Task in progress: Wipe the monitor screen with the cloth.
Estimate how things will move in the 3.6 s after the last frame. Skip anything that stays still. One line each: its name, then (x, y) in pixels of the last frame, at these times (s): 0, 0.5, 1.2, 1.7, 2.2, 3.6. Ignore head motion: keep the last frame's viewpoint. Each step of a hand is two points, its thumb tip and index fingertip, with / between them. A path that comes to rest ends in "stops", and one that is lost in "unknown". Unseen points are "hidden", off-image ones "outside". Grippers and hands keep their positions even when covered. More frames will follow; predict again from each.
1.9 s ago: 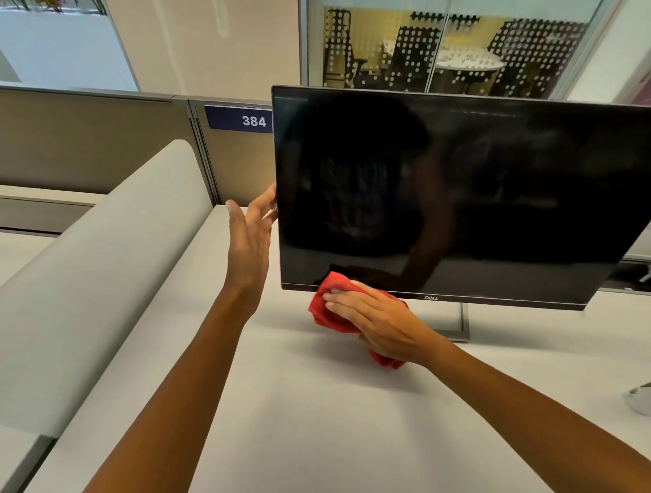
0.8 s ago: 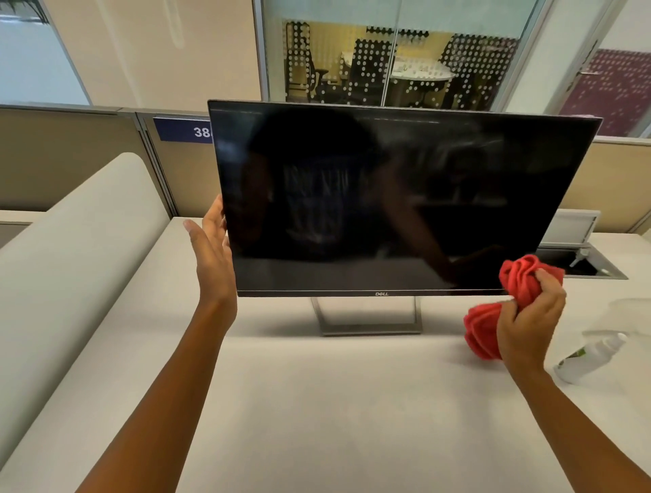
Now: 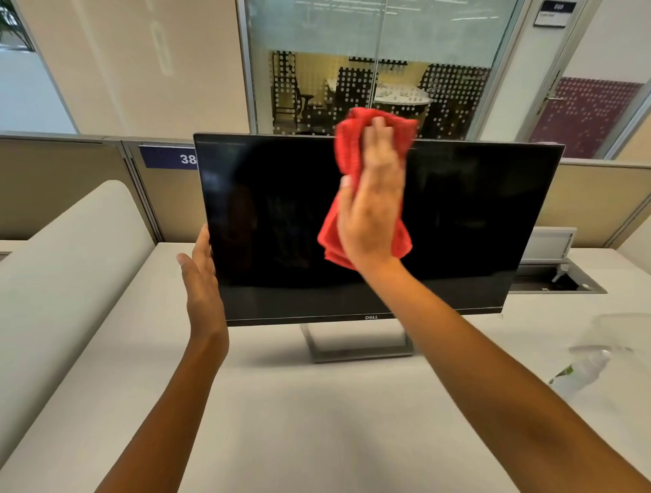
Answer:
red cloth: (364, 188) (319, 196) (359, 193) (255, 208) (294, 305) (391, 242)
right hand: (342, 175)/(361, 136) (309, 188)/(309, 140) (342, 174)/(378, 142) (221, 206)/(213, 160) (275, 326)/(250, 303) (378, 236)/(362, 204)

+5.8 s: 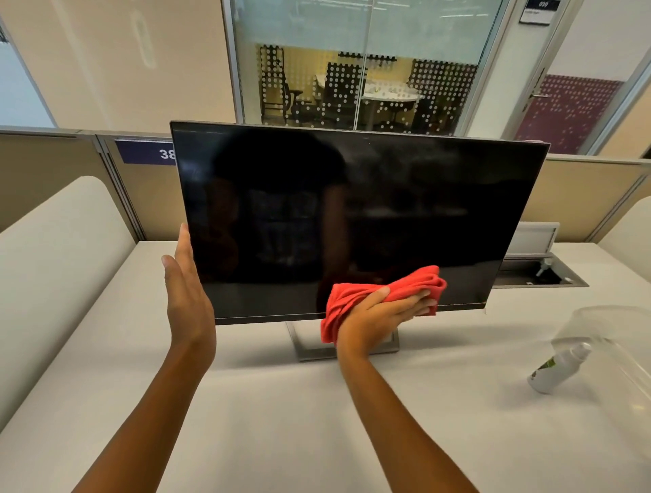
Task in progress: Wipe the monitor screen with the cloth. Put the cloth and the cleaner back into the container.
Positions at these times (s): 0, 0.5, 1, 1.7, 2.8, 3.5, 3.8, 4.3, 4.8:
red cloth: hidden (304, 216) (261, 167) (528, 190) (517, 475) outside outside outside outside

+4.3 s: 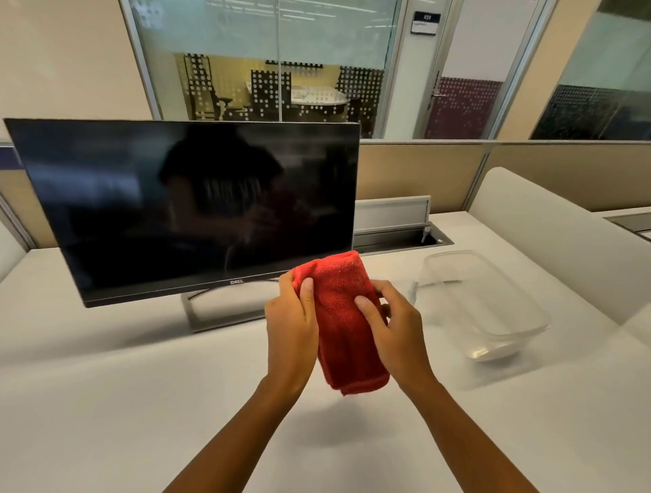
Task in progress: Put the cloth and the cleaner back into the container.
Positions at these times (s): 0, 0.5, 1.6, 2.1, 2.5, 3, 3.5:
red cloth: (344, 321) (531, 260) (501, 289) (501, 294) (512, 288) stops
small white spray bottle: (412, 295) (412, 295) (412, 295) (412, 295) (412, 295) (412, 295) (429, 269)
left hand: (310, 280)/(310, 267) (447, 305)/(423, 276) (437, 351)/(412, 323) (437, 351)/(409, 325) stops
right hand: (358, 295)/(358, 282) (516, 239)/(512, 233) (474, 282)/(474, 260) (490, 344)/(453, 283) (474, 307)/(453, 258) (402, 299)/(401, 273) (438, 254)/(441, 251)

